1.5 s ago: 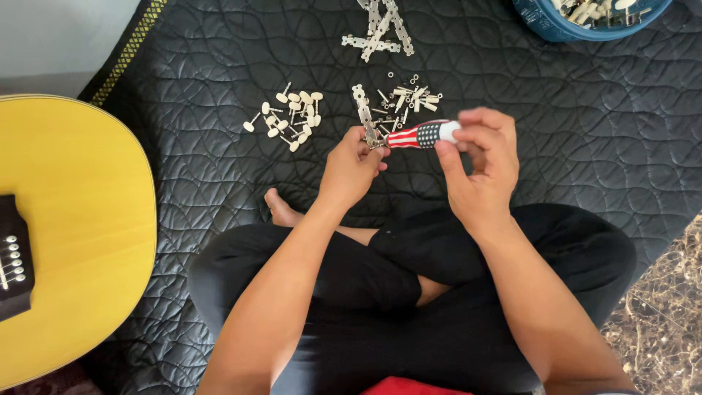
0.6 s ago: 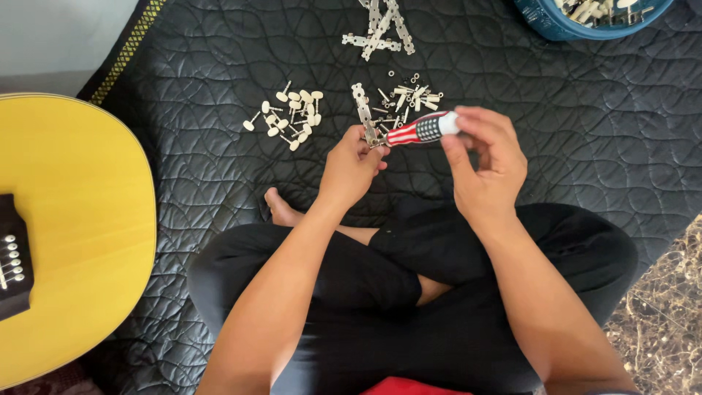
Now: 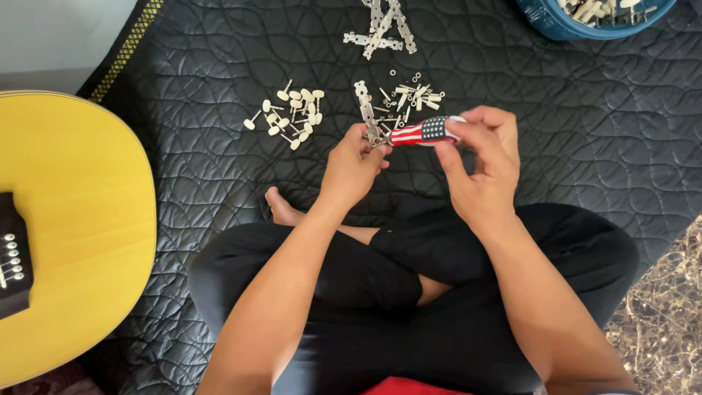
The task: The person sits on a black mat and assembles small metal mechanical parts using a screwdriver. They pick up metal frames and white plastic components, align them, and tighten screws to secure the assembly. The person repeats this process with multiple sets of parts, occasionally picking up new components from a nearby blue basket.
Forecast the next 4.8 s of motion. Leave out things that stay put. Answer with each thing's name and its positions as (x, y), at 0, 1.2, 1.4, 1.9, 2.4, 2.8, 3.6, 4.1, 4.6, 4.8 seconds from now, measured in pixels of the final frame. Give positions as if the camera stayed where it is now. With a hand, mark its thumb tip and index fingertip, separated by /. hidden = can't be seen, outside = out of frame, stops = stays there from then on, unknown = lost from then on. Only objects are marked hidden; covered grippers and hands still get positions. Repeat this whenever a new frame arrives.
stars-and-stripes screwdriver: (421, 133) (418, 136) (424, 131) (417, 135) (423, 131) (423, 132) (422, 153) (415, 159) stops
left hand: (382, 150)/(380, 136) (380, 149)/(377, 136) (382, 149)/(379, 135) (378, 146)/(373, 132) (381, 145)/(376, 129) (380, 144)/(376, 127) (373, 141)/(369, 122) (377, 141)/(374, 122) stops
right hand: (442, 141)/(452, 119) (443, 141)/(448, 125) (442, 141)/(453, 125) (447, 142)/(444, 124) (441, 143)/(459, 108) (445, 141)/(461, 113) (431, 171)/(439, 143) (415, 178)/(428, 155) (420, 170)/(425, 152) (423, 169)/(426, 151)

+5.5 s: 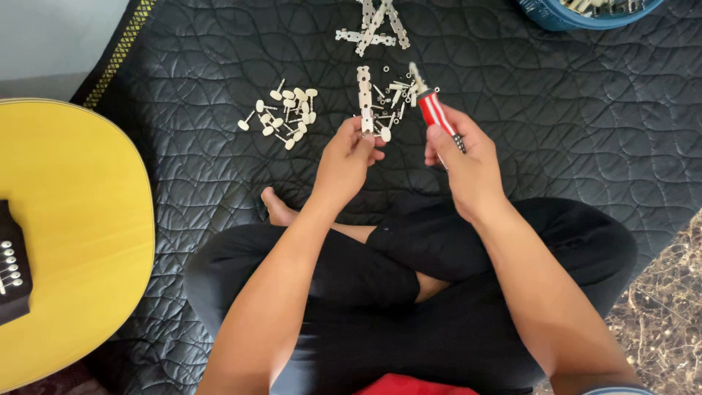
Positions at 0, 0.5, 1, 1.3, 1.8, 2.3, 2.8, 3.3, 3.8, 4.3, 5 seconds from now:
stars-and-stripes screwdriver: (434, 113) (404, 177) stops
perforated metal tuner plate: (365, 102) (328, 89) (377, 101) (380, 101) (385, 106) (396, 103) (385, 105) (396, 105) (387, 109) (399, 106) (406, 107)
white-knob tuning peg: (381, 134) (352, 117) (386, 136) (386, 137) (391, 141) (393, 141) (390, 140) (395, 144) (390, 142) (395, 142) (399, 142)
left hand: (368, 138)/(373, 124) (342, 127)/(341, 109) (372, 141)/(381, 126) (372, 141)/(385, 126) (379, 145)/(391, 133) (382, 144)/(396, 133) (378, 144)/(392, 134) (383, 146)/(398, 135) (376, 143)/(391, 136) (383, 146)/(401, 137) (388, 145)/(400, 140)
right hand: (435, 125)/(433, 105) (408, 185)/(409, 172) (386, 146)/(389, 131) (387, 149)/(387, 129) (392, 146)/(393, 134) (401, 138)/(397, 153) (400, 146)/(400, 132) (404, 136)/(402, 168) (395, 152)/(401, 138) (403, 138)/(404, 158) (407, 135)/(402, 160)

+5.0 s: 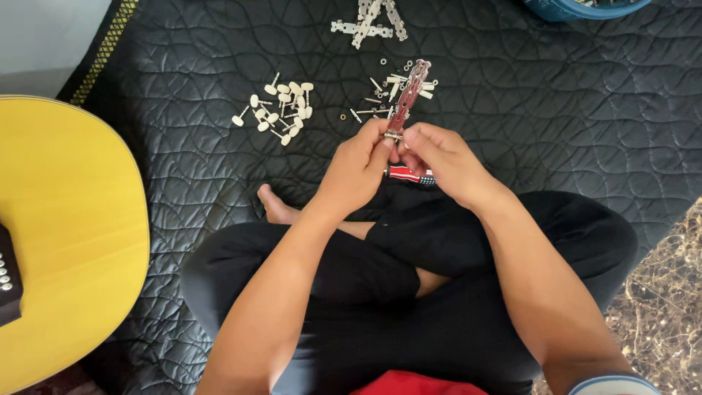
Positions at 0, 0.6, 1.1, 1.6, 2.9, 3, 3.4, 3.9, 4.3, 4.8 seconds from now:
perforated metal tuner plate: (407, 101) (418, 113) (428, 118) (391, 129) hidden hidden (369, 185) (435, 95) (428, 98) (409, 97)
white-knob tuning peg: (399, 137) (403, 142) (408, 142) (410, 144) (304, 120) (270, 117) hidden hidden hidden hidden
left hand: (389, 140)/(400, 135) (393, 144)/(402, 147) (394, 142)/(404, 133) (400, 142)/(402, 136) (385, 168)/(382, 184) (379, 163)/(379, 177) (343, 117)/(362, 117) (356, 162)/(340, 154) (357, 143)/(340, 125) (373, 136)/(363, 115)
right hand: (407, 130)/(402, 156) (408, 135)/(411, 158) (415, 133)/(410, 155) (410, 139)/(415, 164) (307, 120)/(311, 106) (302, 117)/(308, 91) (371, 176)/(365, 164) (429, 111)/(423, 108) (427, 114)/(420, 111) (408, 114)/(400, 107)

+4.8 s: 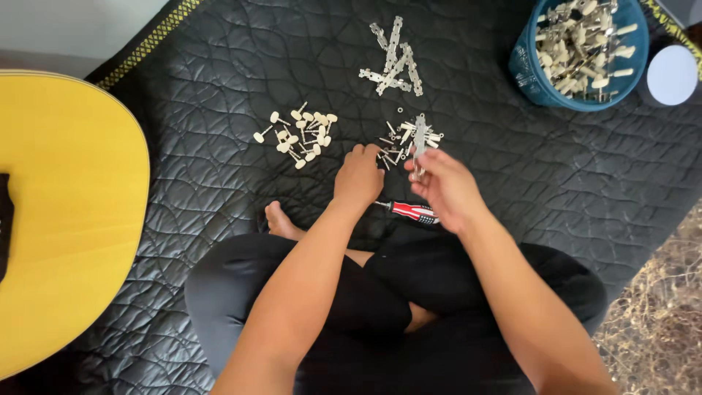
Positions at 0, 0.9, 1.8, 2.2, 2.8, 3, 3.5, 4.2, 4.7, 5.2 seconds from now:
perforated metal tuner plate: (420, 144) (396, 40) stops
three-peg guitar tuner assembly: hidden hidden hidden (604, 74) (618, 75) (634, 63) (487, 151) (460, 137) (453, 133) (446, 142)
left hand: (382, 172)/(375, 152) (372, 166)/(367, 156) (387, 158)/(389, 145) (389, 161)/(390, 149) (391, 166)/(391, 154) (395, 161)/(395, 149) (448, 153)/(453, 134) (429, 136)/(427, 136) (423, 129)/(424, 130) (438, 143)/(432, 110)
right hand: (421, 158)/(414, 150) (404, 134)/(403, 118) (595, 64)/(621, 45) (605, 92)/(608, 93) (656, 62)/(661, 71) (683, 44)/(683, 52) (534, 143)/(516, 136) (506, 142)/(485, 121) (501, 143)/(477, 124) (456, 158)/(450, 142)

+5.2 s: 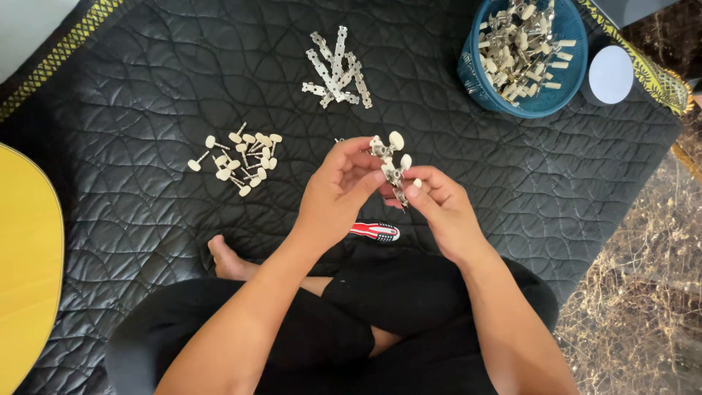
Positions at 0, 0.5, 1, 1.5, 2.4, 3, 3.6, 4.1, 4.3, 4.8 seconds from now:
stars-and-stripes screwdriver: (369, 230) (369, 230) (369, 230) (369, 230) (360, 229) (411, 172) (401, 177) (386, 186) stops
three-peg guitar tuner assembly: (392, 171) (390, 185) (399, 182) (391, 176) (360, 152) (346, 150) (358, 147) (342, 147) stops
left hand: (382, 174)/(374, 139) (383, 177)/(379, 143) (391, 183)/(391, 158) (394, 194)/(382, 151) (355, 166)/(367, 140) (358, 157)/(351, 136) (343, 153)/(363, 139) (347, 145)/(348, 138) (347, 147)/(347, 142) (344, 146)/(348, 146)
right hand: (404, 187)/(397, 169) (395, 190)/(396, 179) (401, 188)/(401, 185) (400, 183)/(404, 176) (371, 239)/(371, 224) (411, 181)/(411, 171) (403, 185)/(402, 174) (391, 199)/(402, 169) (388, 202)/(399, 172) (393, 197)/(402, 170)

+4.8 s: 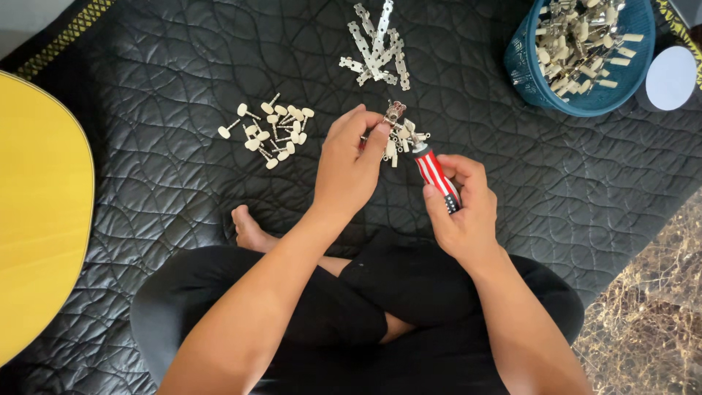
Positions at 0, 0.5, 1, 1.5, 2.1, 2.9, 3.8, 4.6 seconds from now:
stars-and-stripes screwdriver: (431, 173) (433, 169) (426, 172) (427, 169) (429, 167) (481, 173) (471, 180) (484, 163)
three-peg guitar tuner assembly: (387, 129) (386, 138) (390, 137) (391, 139) (392, 143) (415, 156) (422, 160) (436, 161)
left hand: (386, 126)/(390, 127) (383, 128)/(392, 118) (384, 132)/(394, 120) (379, 134)/(396, 124) (381, 143)/(402, 124) (408, 170)/(427, 132) (412, 173)/(430, 135) (418, 173)/(440, 144)
right hand: (431, 185)/(444, 158) (435, 184)/(448, 155) (429, 185)/(439, 158) (428, 180)/(435, 154) (430, 178)/(434, 154) (441, 167)/(458, 164) (443, 173)/(460, 170) (439, 169)/(469, 161)

